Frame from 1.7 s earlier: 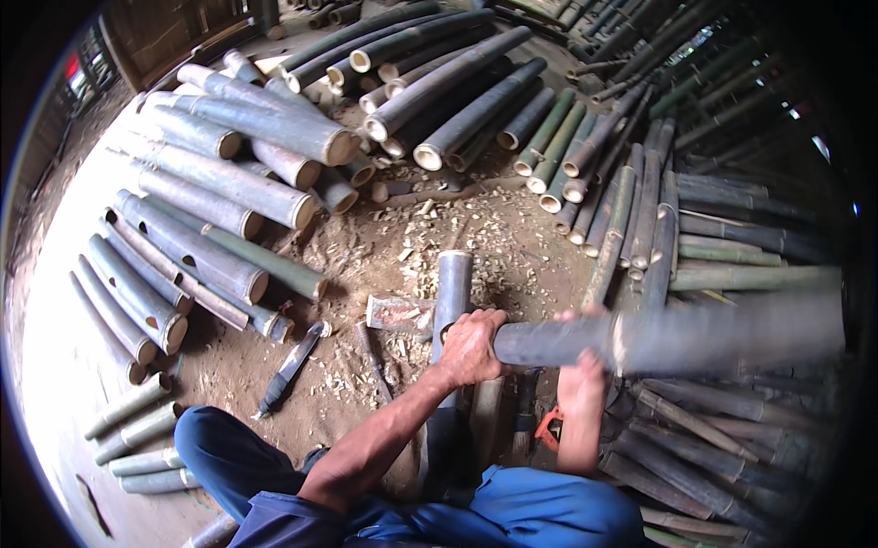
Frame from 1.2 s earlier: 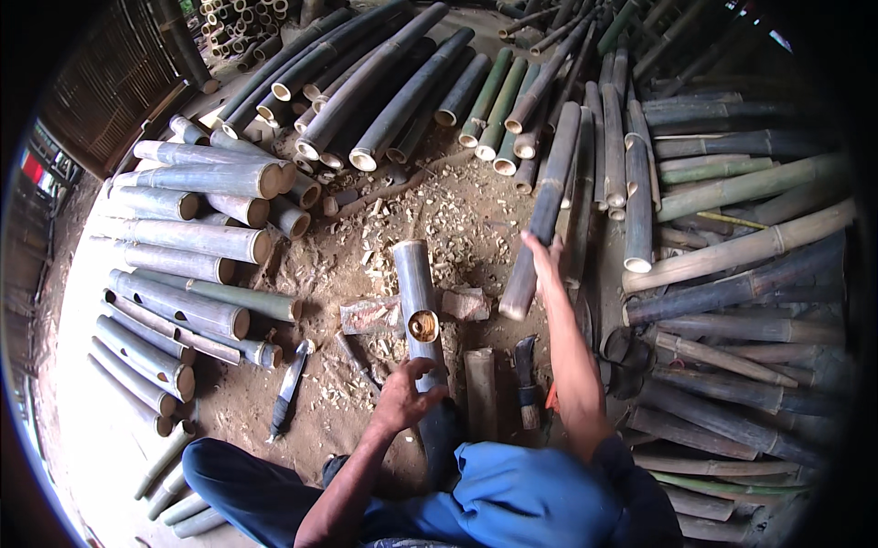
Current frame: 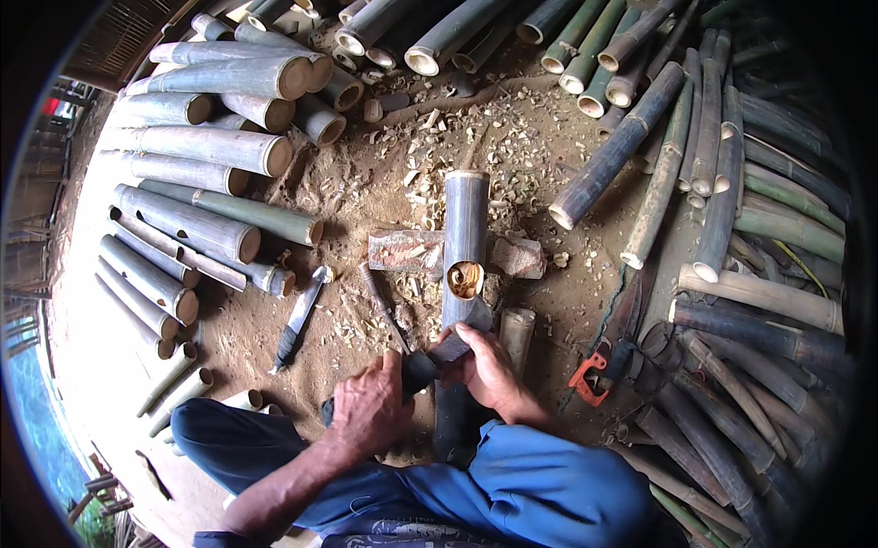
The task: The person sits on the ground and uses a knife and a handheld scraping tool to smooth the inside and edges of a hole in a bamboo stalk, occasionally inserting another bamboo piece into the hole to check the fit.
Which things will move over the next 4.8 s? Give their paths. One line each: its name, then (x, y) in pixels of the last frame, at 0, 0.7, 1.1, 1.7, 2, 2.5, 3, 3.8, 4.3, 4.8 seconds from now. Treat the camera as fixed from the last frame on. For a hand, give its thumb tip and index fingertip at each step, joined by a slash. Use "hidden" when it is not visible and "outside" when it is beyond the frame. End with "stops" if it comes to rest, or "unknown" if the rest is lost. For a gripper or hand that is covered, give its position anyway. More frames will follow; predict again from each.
curved knife with black-wrapped handle: (436, 359) (445, 352) (489, 343) (427, 314) (444, 295) (457, 294) (519, 283) (515, 298) (502, 308) (495, 307)
left hand: (405, 395)/(393, 368) (421, 395)/(399, 363) (508, 395)/(467, 378) (414, 364)/(391, 354) (412, 316)/(405, 310) (443, 341)/(434, 326) (543, 325)/(581, 286) (543, 310)/(543, 219) (486, 369)/(536, 338) (490, 369)/(532, 341)
right hand: (464, 324)/(443, 337) (464, 312)/(448, 326) (480, 303)/(477, 324) (431, 291)/(430, 296) (463, 275)/(446, 280) (479, 299)/(448, 304) (541, 291)/(549, 284) (544, 303)/(531, 278) (494, 362)/(500, 331) (481, 332)/(476, 322)

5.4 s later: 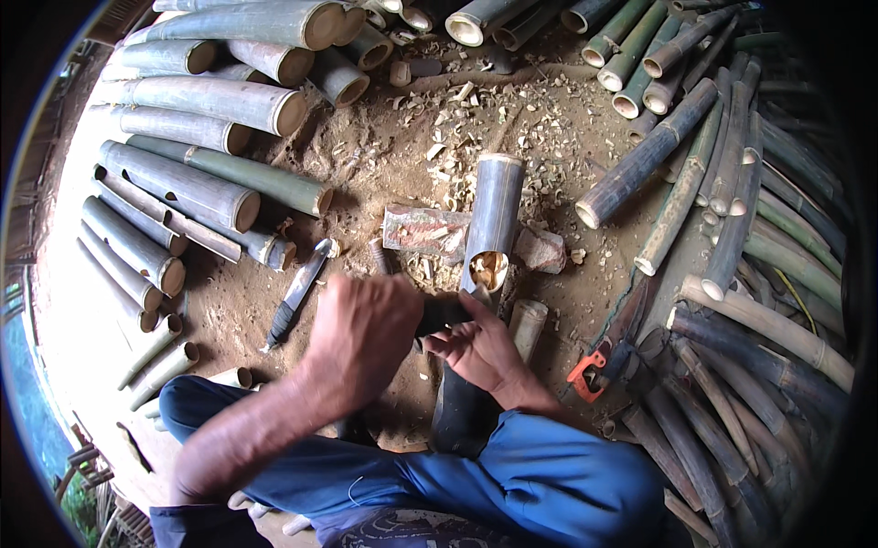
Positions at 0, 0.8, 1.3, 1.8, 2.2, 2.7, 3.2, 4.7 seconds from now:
curved knife with black-wrapped handle: (453, 310) (487, 337) (467, 278) (504, 313) (503, 264) (496, 261) (481, 264) (520, 295)
left hand: (391, 323)/(388, 314) (483, 397)/(455, 372) (417, 289)/(410, 289) (502, 392)/(527, 364) (551, 286)/(607, 246) (557, 283)/(586, 220) (557, 276)/(546, 199) (579, 294)/(571, 211)
right hand: (471, 296)/(447, 304) (481, 316)/(480, 327) (481, 268)/(460, 268) (490, 329)/(477, 321) (547, 271)/(555, 259) (540, 259)/(544, 249) (527, 254)/(532, 254) (564, 280)/(555, 257)

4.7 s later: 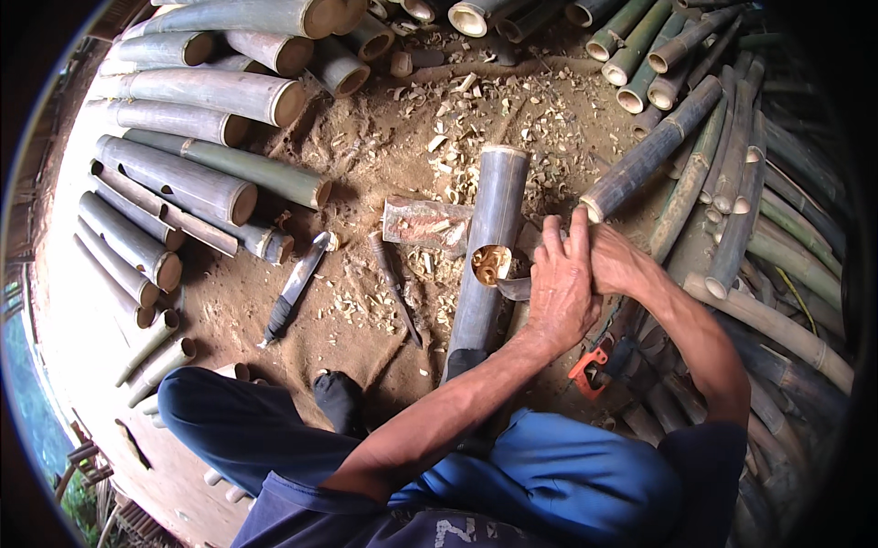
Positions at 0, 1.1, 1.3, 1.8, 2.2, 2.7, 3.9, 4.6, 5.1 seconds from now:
curved knife with black-wrapped handle: (523, 289) (496, 272) (477, 343) (423, 270) (471, 333) (430, 275) (485, 257) (602, 327) (577, 338)
left hand: (582, 289)/(576, 204) (517, 353)/(562, 281) (424, 388)/(419, 343) (374, 297)/(373, 274) (463, 385)/(438, 368) (382, 287)/(380, 280) (556, 275)/(567, 208) (455, 202)/(450, 149) (338, 252)/(338, 234)
right hand: (567, 275)/(558, 251) (493, 313)/(491, 291) (496, 325)/(474, 328) (457, 261)/(435, 267) (475, 303)/(470, 324) (455, 261)/(434, 265) (530, 246)/(531, 231) (604, 338)/(612, 317) (569, 328)/(583, 325)

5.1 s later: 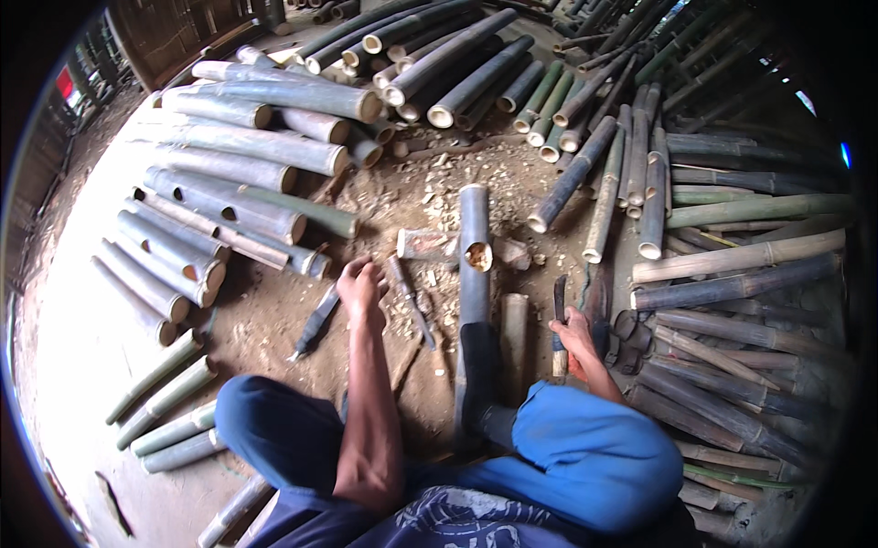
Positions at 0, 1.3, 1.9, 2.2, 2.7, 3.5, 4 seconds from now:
metal chisel with wooden handle: (410, 300) (445, 229) (462, 248) (470, 257) (454, 237) (456, 257) (455, 254)
thick pale bamboo mallet: (514, 345) (572, 265) (533, 232) (536, 227) (528, 221) stops
left hand: (375, 263)/(373, 255) (436, 201)/(437, 205) (462, 231)/(451, 219) (479, 224)/(473, 216) (462, 221)/(462, 220) (476, 243)/(485, 248) (473, 235)/(479, 242)
right hand: (552, 324)/(562, 321) (579, 305)/(585, 255) (539, 250)/(481, 213) (546, 258)/(501, 204) (548, 273)/(522, 194) (549, 266)/(533, 191) (549, 265)/(527, 188)

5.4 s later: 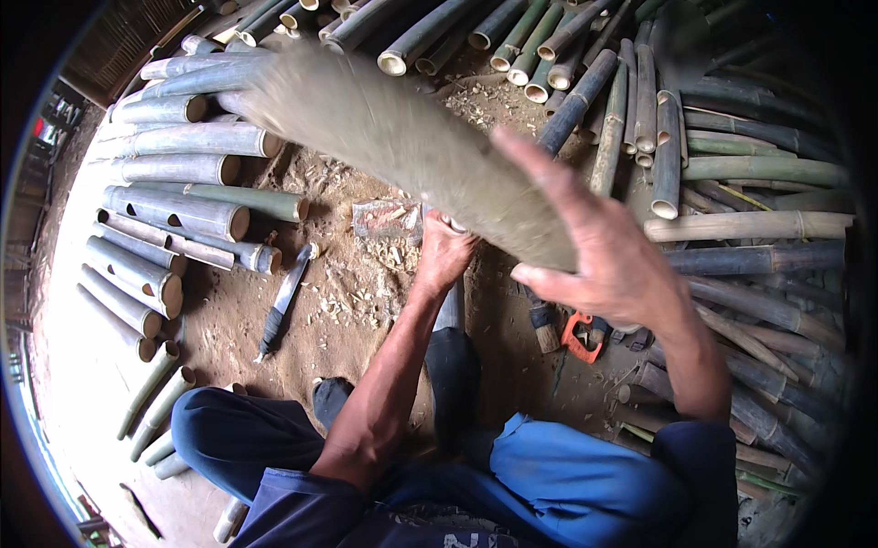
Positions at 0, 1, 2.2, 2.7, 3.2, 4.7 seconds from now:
metal chisel with wooden handle: (454, 223) (393, 190) (498, 196) (499, 200) (491, 216) (481, 247)
thick pale bamboo mallet: (460, 178) (443, 168) (636, 264) (630, 216) (640, 224) (565, 248)
left hand: (488, 219)/(484, 201) (412, 162)/(411, 166) (535, 214)/(531, 215) (532, 222)/(529, 224) (509, 234)/(509, 228) (501, 253)/(500, 239)
right hand: (524, 263)/(485, 145) (527, 251)/(487, 140) (597, 299)/(638, 257) (582, 274)/(628, 198) (567, 293)/(612, 210) (529, 323)/(576, 249)

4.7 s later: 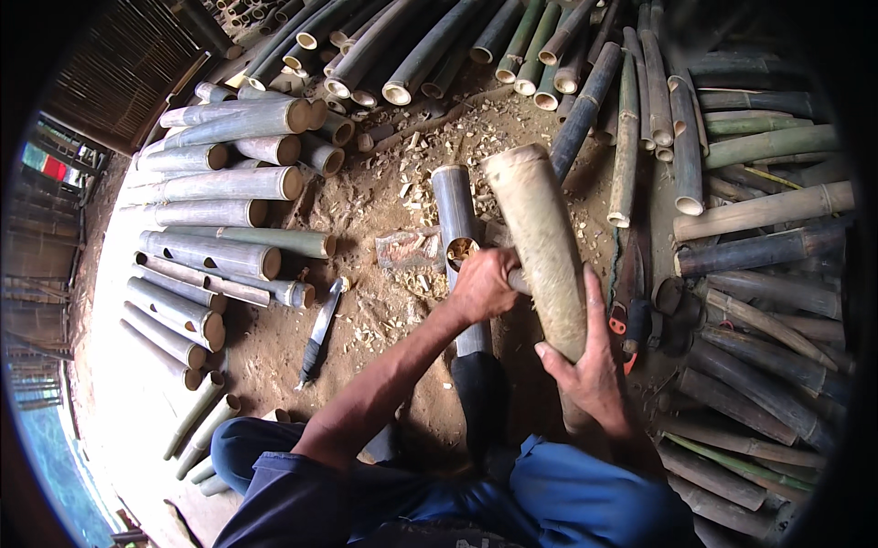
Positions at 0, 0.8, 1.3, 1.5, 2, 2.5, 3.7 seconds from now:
dark bamboo pole: (582, 116) (582, 116) (582, 116) (582, 116) (580, 111) (622, 111) (527, 136)
metal chisel with wooden handle: (499, 271) (487, 236) (364, 224) (385, 298) (406, 320) stops
thick pale bamboo mallet: (556, 281) (545, 247) (551, 310) (544, 350) (529, 347) stops
left hand: (520, 274)/(519, 261) (534, 259)/(527, 253) (387, 195)/(388, 208) (375, 267)/(372, 273) (372, 283)/(360, 274) (520, 208)/(501, 187) (493, 256)/(488, 177)
right hand: (547, 346)/(588, 267) (570, 316)/(605, 215) (534, 353)/(581, 311) (541, 362)/(569, 329) (535, 170)/(576, 180) (544, 236)/(560, 212) (509, 281)/(516, 248)

